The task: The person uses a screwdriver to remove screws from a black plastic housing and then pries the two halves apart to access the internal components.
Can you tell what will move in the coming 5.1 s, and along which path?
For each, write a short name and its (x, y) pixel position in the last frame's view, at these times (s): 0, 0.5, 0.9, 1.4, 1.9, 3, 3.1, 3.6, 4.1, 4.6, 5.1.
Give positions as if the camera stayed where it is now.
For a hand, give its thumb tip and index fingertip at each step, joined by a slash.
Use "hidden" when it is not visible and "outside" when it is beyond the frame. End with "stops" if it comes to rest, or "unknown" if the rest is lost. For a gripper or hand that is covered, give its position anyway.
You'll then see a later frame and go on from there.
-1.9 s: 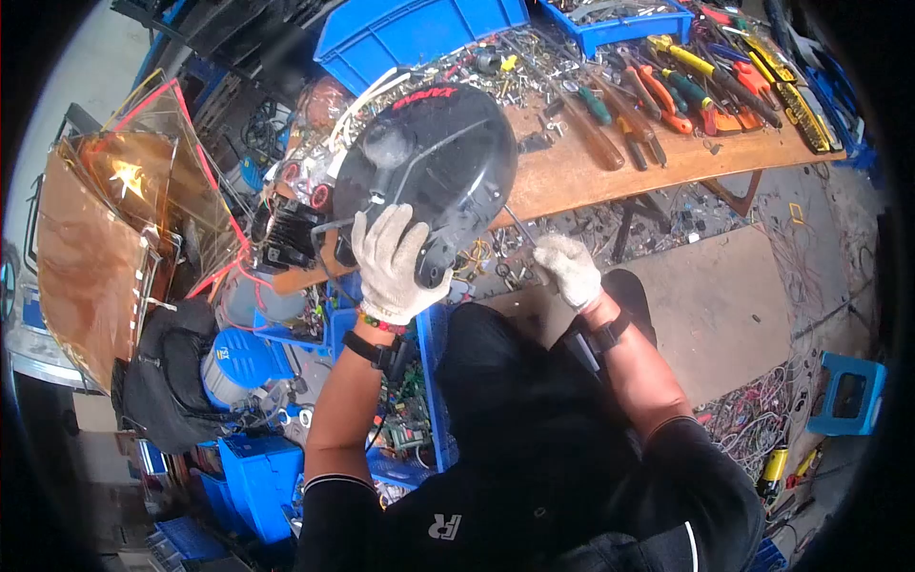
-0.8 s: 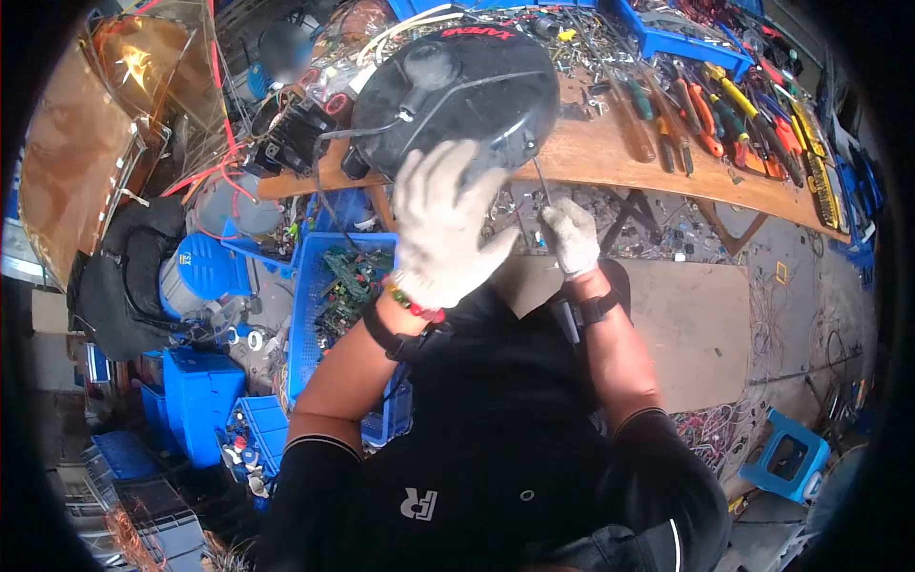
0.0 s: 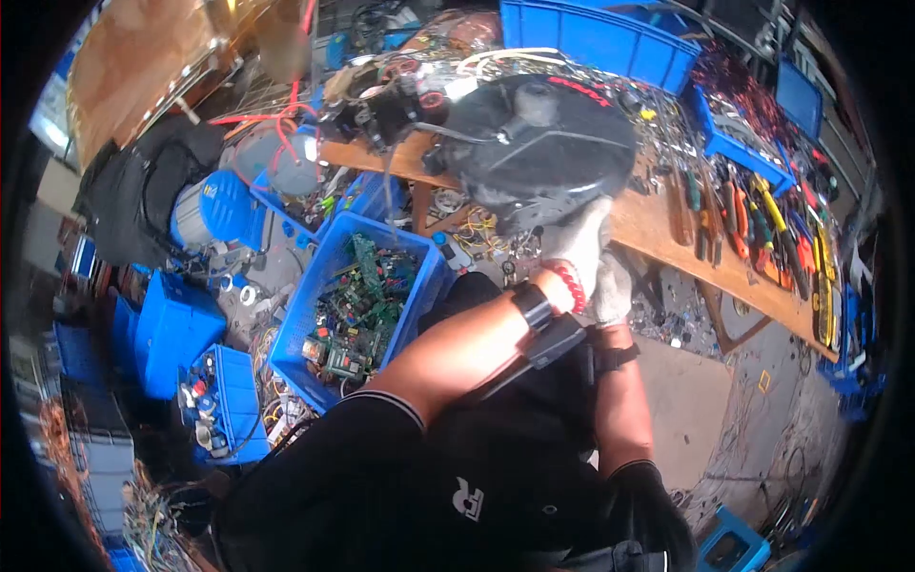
round black plastic housing with red logo: (538, 147) (538, 147) (538, 147) (538, 147) (538, 147) (547, 146) (547, 145) (534, 143) (564, 129) (570, 98) (570, 85)
red-handled screwdriver: (588, 265) (587, 269) (585, 272) (585, 267) (582, 264) (573, 266) (583, 262) (563, 272) (617, 245) (697, 93) (660, 65)
left hand: (600, 200)/(604, 201) (598, 207)/(604, 216) (574, 210)/(596, 229) (568, 210)/(591, 224) (573, 256)/(574, 226) (576, 225)/(598, 216) (574, 225)/(597, 215) (529, 230)/(568, 174) (574, 198)/(606, 127) (599, 91)/(595, 20) (594, 60)/(577, 4)
right hand: (598, 263)/(587, 261) (592, 263)/(592, 262) (612, 277)/(607, 272) (615, 279)/(606, 272) (611, 268)/(595, 271) (587, 271)/(580, 269) (602, 273)/(597, 266) (581, 282)/(562, 282) (633, 260)/(628, 259) (708, 121)/(720, 105) (678, 99)/(687, 88)

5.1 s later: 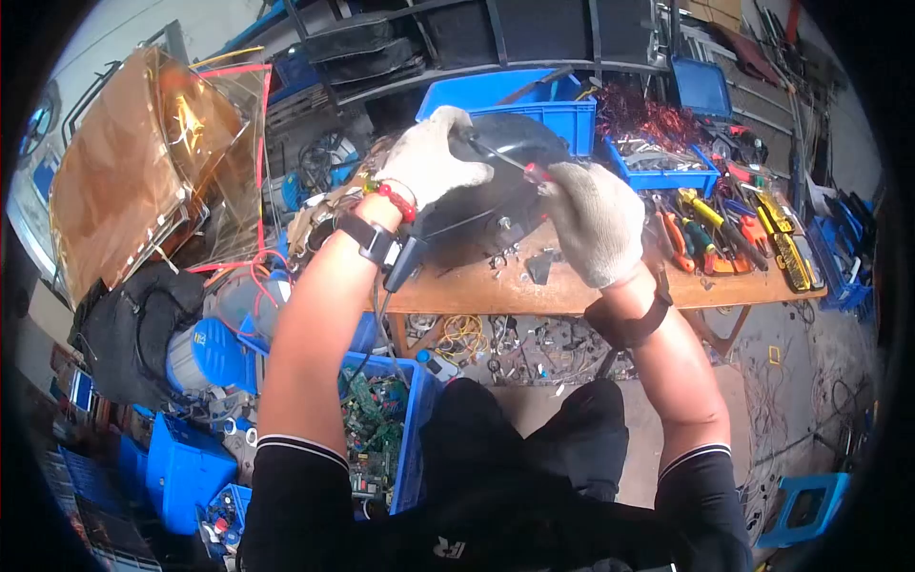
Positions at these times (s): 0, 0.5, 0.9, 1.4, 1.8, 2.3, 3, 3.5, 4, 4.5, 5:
red-handled screwdriver: (523, 167) (538, 161) (501, 154) (507, 152) (523, 150) (515, 128) (534, 120) (533, 114) (535, 115) (548, 120) (549, 127)
left hand: (484, 175)/(462, 128) (492, 165)/(467, 120) (491, 153)/(459, 115) (487, 148)/(458, 109) (500, 148)/(473, 111) (498, 135)/(469, 104) (509, 137)/(478, 102) (505, 136)/(472, 107) stops
right hand: (546, 188)/(549, 176) (588, 170)/(582, 168) (506, 182)/(514, 162) (526, 193)/(515, 169) (536, 157)/(536, 180) (528, 153)/(527, 156) (556, 140)/(559, 139) (546, 100)/(562, 94) (545, 125)/(563, 105) (568, 135)/(580, 110) (571, 140)/(584, 119)

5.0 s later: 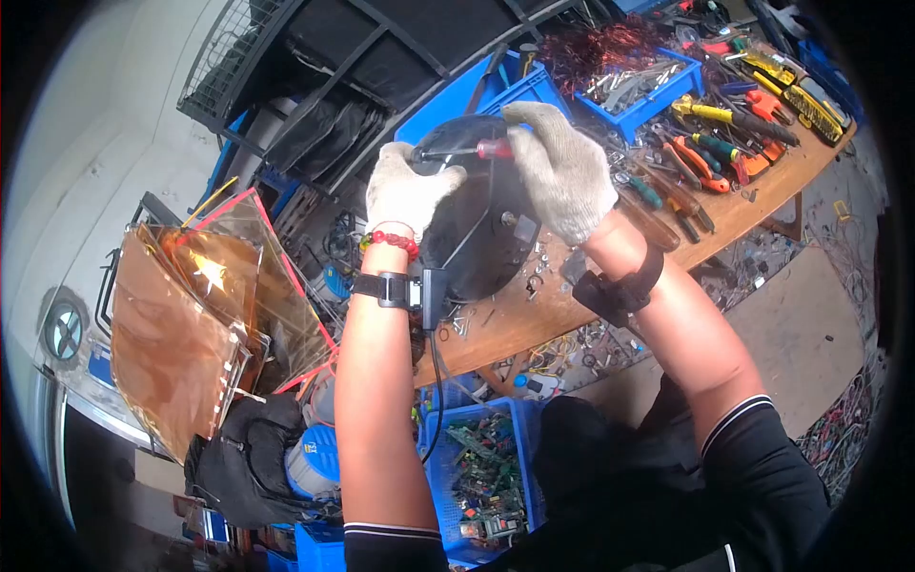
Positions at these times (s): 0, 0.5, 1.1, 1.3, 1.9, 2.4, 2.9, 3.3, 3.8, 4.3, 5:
round black plastic housing with red logo: (472, 210) (472, 209) (473, 210) (474, 211) (474, 211) (474, 209) (474, 209) (475, 210) (477, 206) (486, 195) (459, 226)
red-handled screwdriver: (480, 150) (486, 152) (487, 151) (490, 151) (491, 153) (497, 155) (501, 157) (504, 163) (487, 186) (483, 199) (476, 242)
left hand: (460, 176)/(409, 155) (461, 175)/(411, 155) (461, 177)/(412, 158) (461, 176)/(410, 156) (461, 179)/(411, 157) (462, 178)/(412, 156) (462, 181)/(411, 156) (465, 184)/(415, 160) (461, 186)/(412, 161) (457, 199)/(413, 167) (406, 244)/(373, 219)
right hand: (511, 149)/(512, 117) (523, 148)/(519, 113) (512, 147)/(515, 117) (518, 140)/(521, 117) (523, 153)/(527, 122) (527, 146)/(530, 120) (537, 150)/(543, 123) (539, 171)/(543, 137) (506, 203)/(516, 183) (503, 241)/(502, 202) (495, 261)/(494, 255)

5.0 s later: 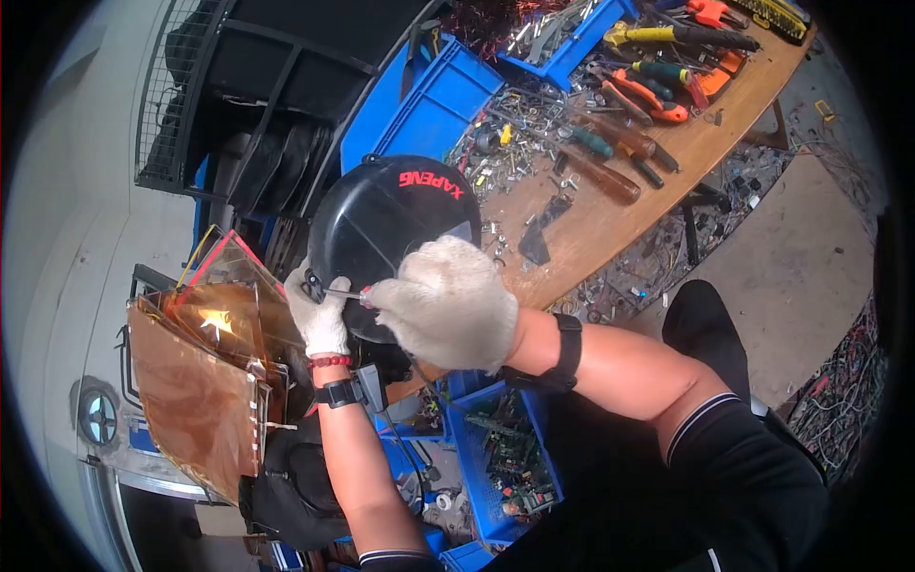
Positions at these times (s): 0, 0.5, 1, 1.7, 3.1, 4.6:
round black plastic housing with red logo: (393, 243) (400, 245) (417, 265) (416, 271) (488, 322) (386, 296)
red-handled screwdriver: (363, 297) (498, 214) (500, 196) (511, 210) (609, 310) (392, 233)
left hand: (344, 280)/(310, 262) (363, 289)/(315, 263) (399, 337)/(330, 301) (405, 342)/(335, 306) (509, 402)/(486, 396) (353, 295)/(338, 213)
right hand: (389, 310)/(386, 304) (545, 208)/(542, 200) (548, 192)/(536, 195) (564, 204)/(550, 207) (609, 326)/(601, 319) (402, 241)/(402, 221)

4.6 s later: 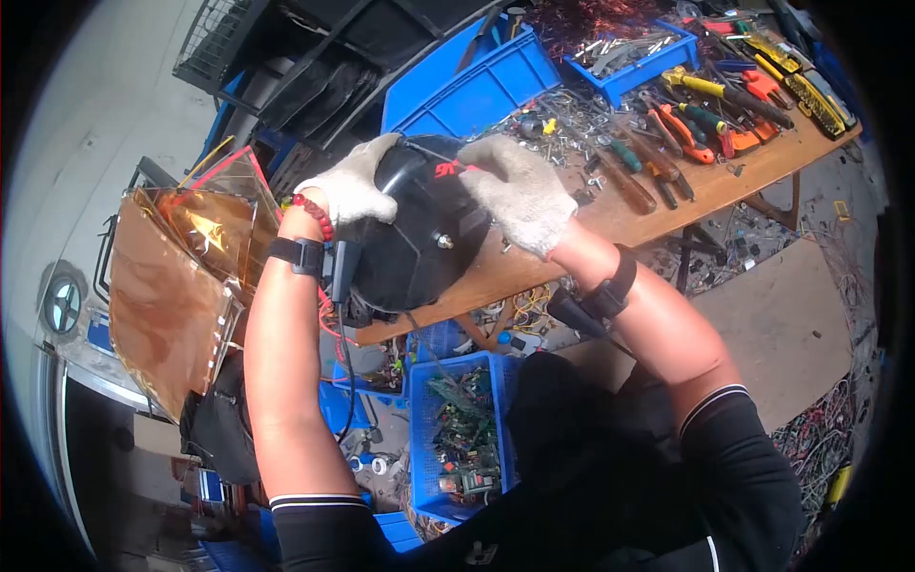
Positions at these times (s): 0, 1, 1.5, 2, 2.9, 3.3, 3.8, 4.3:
round black plastic housing with red logo: (419, 225) (399, 232) (398, 232) (401, 232) (394, 230) (386, 230) stops
red-handled screwdriver: (457, 164) (431, 151) (411, 171) (419, 163) (369, 169) (380, 162) (390, 156) (393, 155)
left hand: (393, 213)/(396, 139) (389, 205)/(369, 151) (386, 206)/(367, 150) (386, 204)/(368, 148) (378, 199)/(364, 150) stops
right hand: (468, 172)/(466, 159) (453, 143)/(451, 138) (426, 173)/(434, 164) (428, 182)/(441, 176) (365, 149)/(393, 150) (389, 171)/(393, 143) (409, 168)/(410, 128) (420, 153)/(416, 120)

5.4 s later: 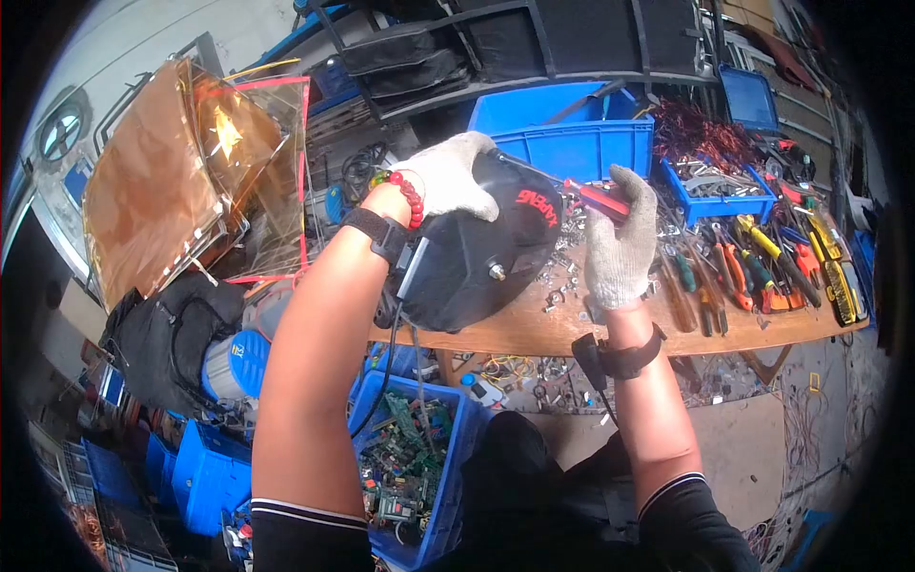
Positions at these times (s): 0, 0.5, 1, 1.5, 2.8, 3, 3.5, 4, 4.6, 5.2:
round black plastic housing with red logo: (476, 240) (476, 241) (479, 242) (481, 244) (516, 265) (549, 309) (557, 301) (529, 299) (521, 312) (520, 312)
red-handled screwdriver: (566, 186) (567, 184) (571, 190) (573, 190) (566, 397) (562, 421) (600, 408) (628, 389) (611, 345) (593, 356)
left hand: (490, 211)/(483, 147) (490, 211)/(486, 148) (491, 211)/(487, 147) (492, 211)/(490, 148) (550, 243)/(534, 166) (593, 290)/(597, 242) (491, 361)/(481, 334) (447, 365)/(501, 364) (519, 387)/(534, 375) (521, 387)/(535, 377)
right hand: (592, 201)/(614, 173) (604, 205)/(616, 173) (601, 198)/(612, 179) (596, 197)/(618, 174) (515, 312)/(532, 283) (559, 319)/(552, 310) (604, 318)/(588, 333) (648, 318)/(641, 320) (653, 290)/(634, 285) (626, 310)/(614, 306)

